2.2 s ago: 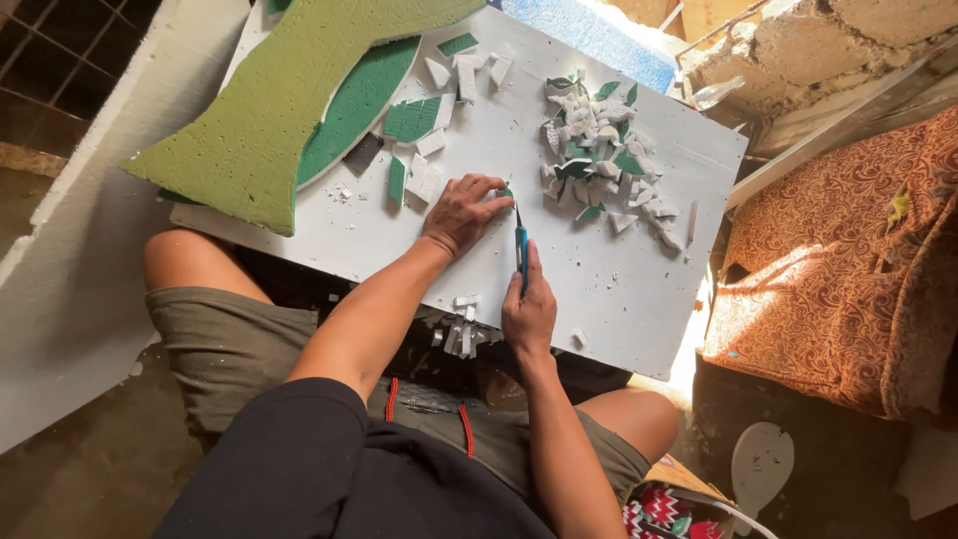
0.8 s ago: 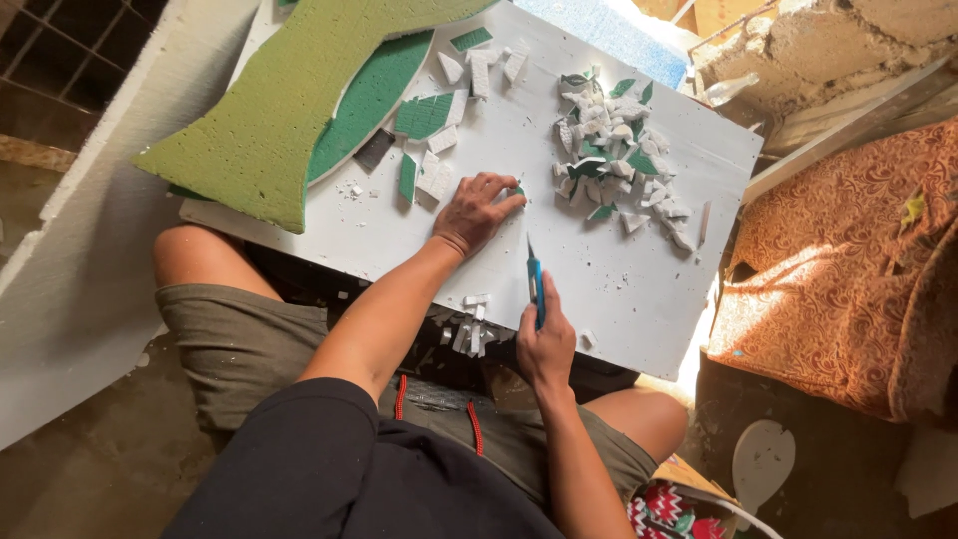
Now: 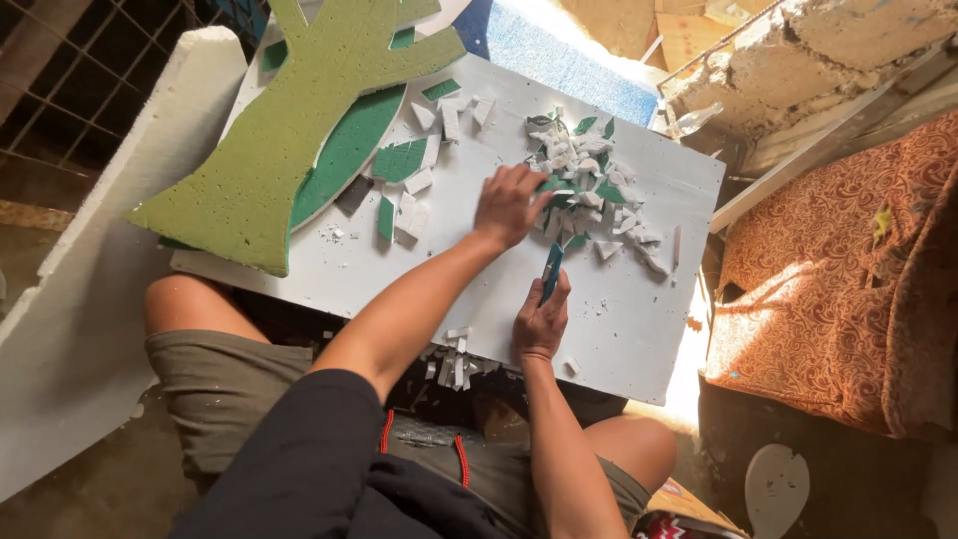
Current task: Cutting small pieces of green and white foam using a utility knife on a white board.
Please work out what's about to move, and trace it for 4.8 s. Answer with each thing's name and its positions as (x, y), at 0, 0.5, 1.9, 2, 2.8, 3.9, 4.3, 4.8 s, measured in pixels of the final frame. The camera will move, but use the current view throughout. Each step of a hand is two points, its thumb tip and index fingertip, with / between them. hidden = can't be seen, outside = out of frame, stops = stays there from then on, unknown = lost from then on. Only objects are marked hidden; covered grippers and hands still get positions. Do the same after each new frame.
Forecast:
blue utility knife: (551, 269) (545, 271) (527, 271) (517, 274) (505, 278) (496, 266) (497, 262) (496, 258)
small green and white foam piece: hidden (503, 181) (485, 234) stops
left hand: (551, 193)/(545, 182) (468, 138)/(447, 119) (476, 239)/(483, 213) (476, 240)/(486, 211) (487, 239)/(487, 228) stops
right hand: (543, 282)/(555, 270) (533, 278)/(549, 272) (525, 289)/(520, 281) (518, 292)/(513, 282) (500, 297)/(506, 283) (495, 305)/(503, 265) (497, 300)/(503, 261) (493, 296)/(501, 257)

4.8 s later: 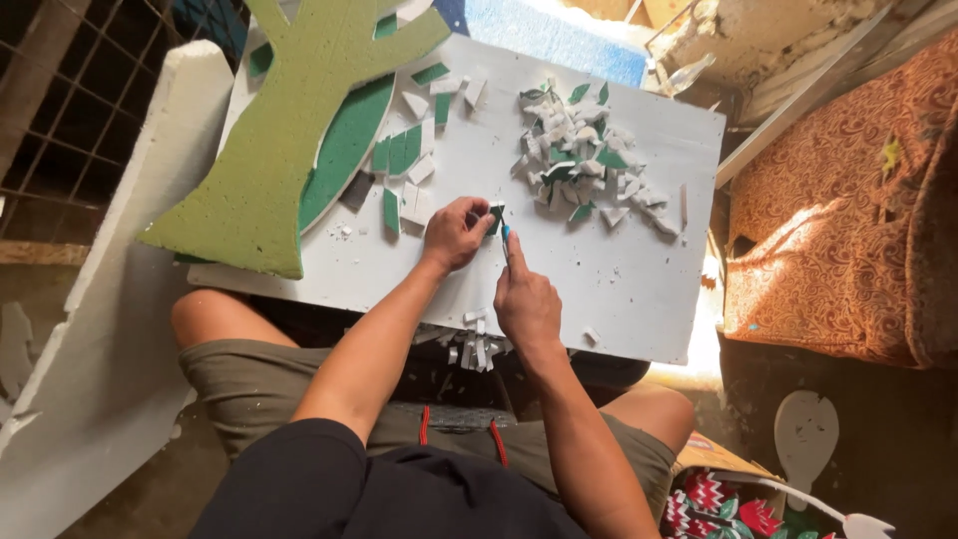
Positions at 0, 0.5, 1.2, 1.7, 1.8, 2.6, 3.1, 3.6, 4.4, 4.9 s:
blue utility knife: (506, 235) (507, 239) (503, 234) (504, 237) (503, 237) (503, 244) (502, 246) (502, 256) (498, 258) (514, 272)
right hand: (507, 273)/(510, 233) (512, 276)/(511, 236) (509, 270)/(507, 233) (511, 273)/(508, 236) (509, 269)/(506, 233) (508, 275)/(507, 239) (506, 273)/(505, 237) (502, 283)/(504, 248) (494, 279)/(501, 244) (512, 293)/(522, 262)

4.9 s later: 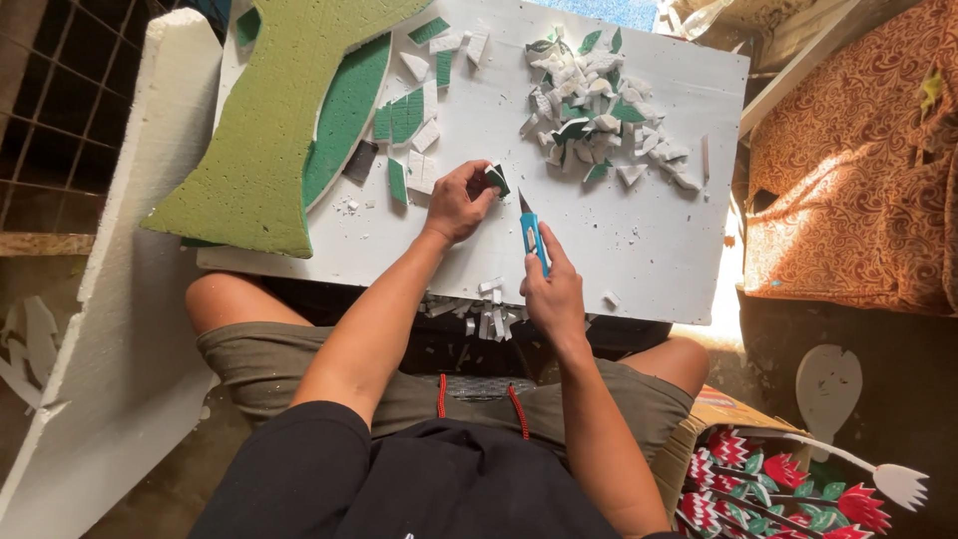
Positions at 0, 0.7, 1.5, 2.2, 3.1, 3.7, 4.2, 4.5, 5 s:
blue utility knife: (531, 237) (521, 227) (518, 217) (516, 216) (517, 216) (515, 212) (513, 216) (553, 204) (576, 204)
right hand: (531, 258)/(539, 225) (526, 245)/(531, 219) (525, 234)/(526, 208) (522, 243)/(523, 204) (525, 248)/(523, 212) (521, 240)/(520, 205) (518, 250)/(520, 214) (535, 225)/(542, 221) (541, 213)/(554, 216)

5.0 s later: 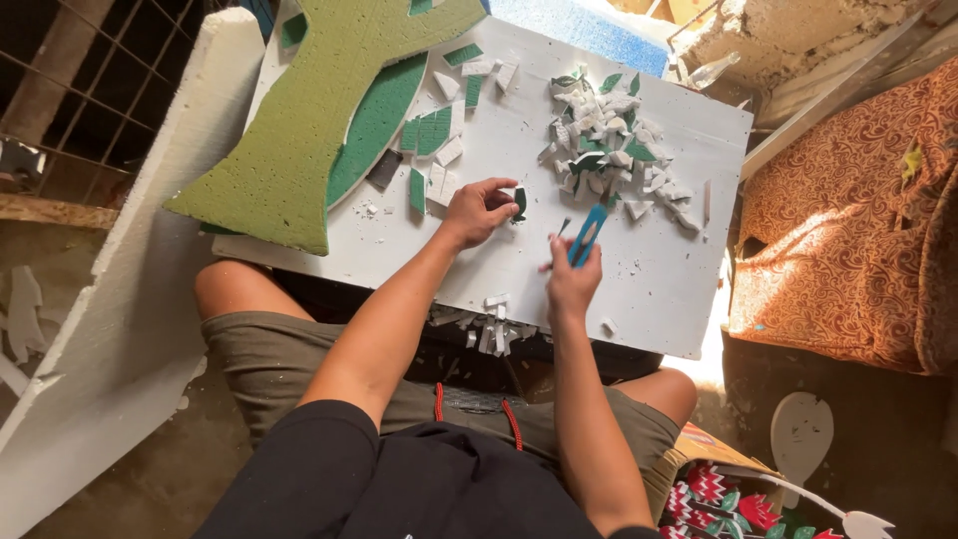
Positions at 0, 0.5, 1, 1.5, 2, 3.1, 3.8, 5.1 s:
blue utility knife: (588, 234) (542, 253) (531, 243) (535, 242) stops
right hand: (555, 238)/(566, 243) (536, 279)/(546, 252) (525, 269)/(538, 235) (528, 271)/(541, 232) (531, 268)/(540, 236) (542, 243)/(546, 230) stops

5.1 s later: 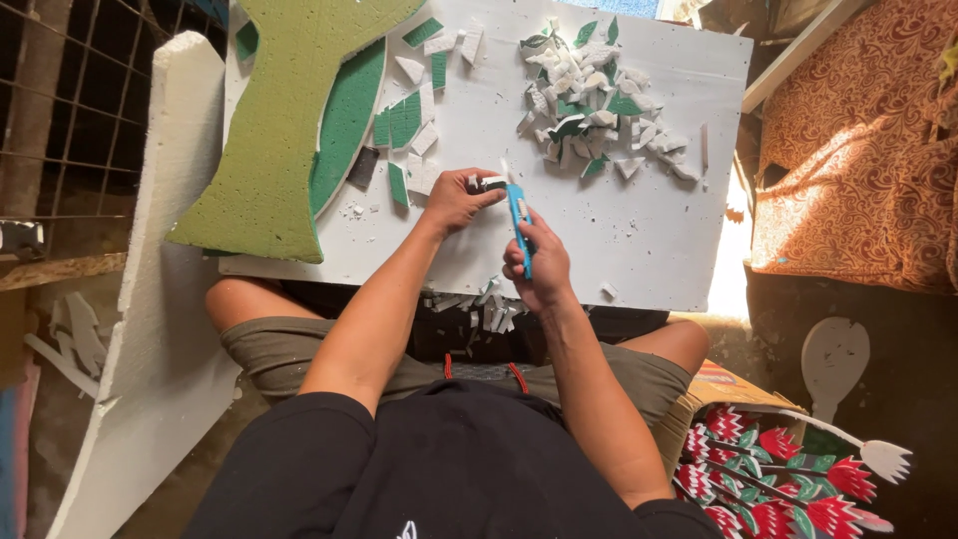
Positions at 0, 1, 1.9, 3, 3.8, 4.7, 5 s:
blue utility knife: (518, 217) (561, 175) (519, 223) (504, 220) (505, 227) (507, 223) (503, 218)
small green and white foam piece: (491, 184) (518, 206) (497, 182) stops
left hand: (505, 197)/(501, 180) (513, 230)/(502, 213) (489, 190)/(488, 179) (499, 187)/(489, 169) stops
right hand: (523, 223)/(522, 205) (535, 194)/(554, 177) (526, 232)/(527, 209) (514, 219)/(511, 201) (515, 225)/(511, 209) (516, 221)/(512, 207) (512, 214)/(508, 201)

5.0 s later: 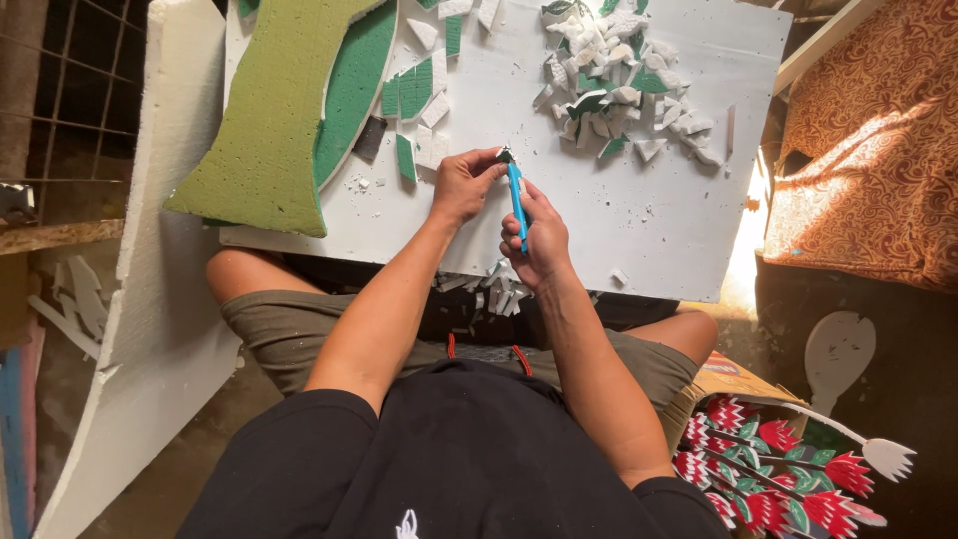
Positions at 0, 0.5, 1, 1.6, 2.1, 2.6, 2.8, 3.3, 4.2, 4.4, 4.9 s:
blue utility knife: (515, 198) (517, 199) (539, 190) (515, 192) (511, 180) (543, 152) (530, 136) (552, 201) (519, 199) stops
small green and white foam piece: (503, 156) (503, 157) (503, 157) (503, 156) (503, 157) (508, 167) (507, 179) (507, 172) (501, 155) stops
right hand: (525, 194)/(520, 179) (526, 195)/(523, 179) (538, 209)/(551, 179) (515, 222)/(519, 176) (515, 212)/(516, 172) (535, 173)/(544, 155) (513, 157)/(531, 144) (543, 215)/(546, 212) (517, 228)/(524, 190) stops

